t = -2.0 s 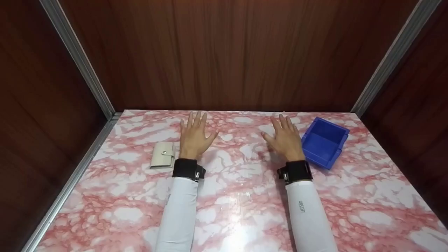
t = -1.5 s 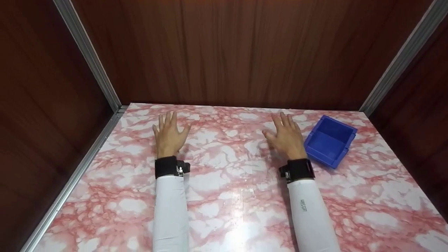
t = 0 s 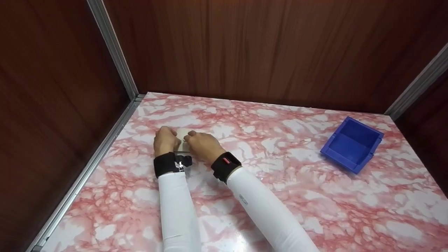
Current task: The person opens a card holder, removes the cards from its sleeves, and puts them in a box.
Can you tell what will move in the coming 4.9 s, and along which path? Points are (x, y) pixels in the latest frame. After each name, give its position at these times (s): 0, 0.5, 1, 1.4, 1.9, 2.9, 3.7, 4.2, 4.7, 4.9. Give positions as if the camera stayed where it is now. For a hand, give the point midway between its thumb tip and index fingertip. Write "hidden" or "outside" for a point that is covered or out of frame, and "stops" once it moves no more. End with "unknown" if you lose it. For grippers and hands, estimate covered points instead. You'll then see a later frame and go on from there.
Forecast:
beige card holder: (182, 140) (184, 139) (185, 141) (190, 143) (205, 148) (236, 158) (262, 170) (265, 171) stops
left hand: (181, 136) (181, 139) (185, 140) (188, 144) (200, 147) (232, 151) (256, 160) (258, 165) stops
right hand: (193, 142) (191, 143) (198, 146) (205, 142) (213, 147) (246, 158) (270, 168) (274, 169) stops

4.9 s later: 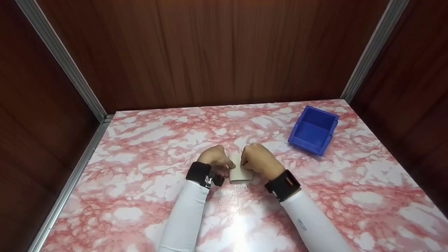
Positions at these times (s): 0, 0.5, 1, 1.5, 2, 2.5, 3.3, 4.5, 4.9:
right hand: (248, 163) (247, 162) (248, 166) (247, 167) (246, 167) (247, 166) (267, 162) (270, 167) (273, 166)

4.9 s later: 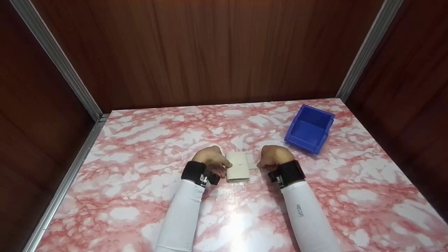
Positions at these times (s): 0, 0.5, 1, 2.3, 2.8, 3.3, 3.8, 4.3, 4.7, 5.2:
beige card holder: (237, 167) (237, 167) (245, 174) (234, 167) (229, 167) stops
left hand: (232, 166) (230, 152) (251, 153) (215, 158) (208, 165) (207, 165) (207, 165) (207, 160) (221, 157) (228, 165)
right hand: (269, 165) (269, 165) (269, 165) (268, 166) (268, 165) (268, 166) (268, 166) (264, 164) (251, 157) (242, 163)

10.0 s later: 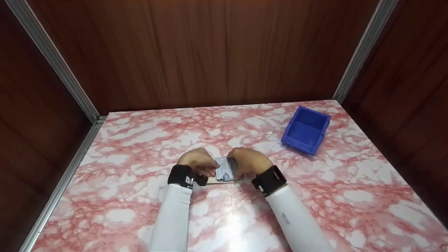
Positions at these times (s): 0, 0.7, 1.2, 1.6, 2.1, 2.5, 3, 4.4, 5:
light gray card: (224, 168) (222, 167) (220, 168) (218, 167) (210, 160) (210, 147) (218, 132) (237, 131) (269, 120)
left hand: (220, 166) (220, 164) (219, 164) (218, 163) (209, 155) (211, 140) (218, 125) (221, 149) (215, 164)
right hand: (237, 171) (237, 172) (237, 172) (237, 171) (236, 171) (231, 155) (233, 125) (243, 126) (276, 114)

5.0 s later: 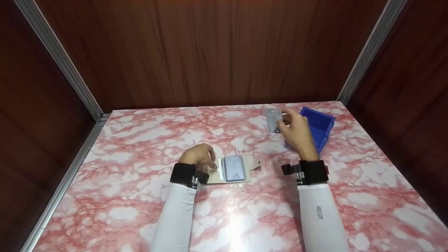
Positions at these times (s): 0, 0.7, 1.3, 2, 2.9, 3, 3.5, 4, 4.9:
light gray card: (274, 120) (308, 118) (302, 131) (306, 136) stops
right hand: (281, 115) (316, 113) (312, 121) (315, 119) (243, 159) (240, 164) (241, 171) (241, 161) (226, 159)

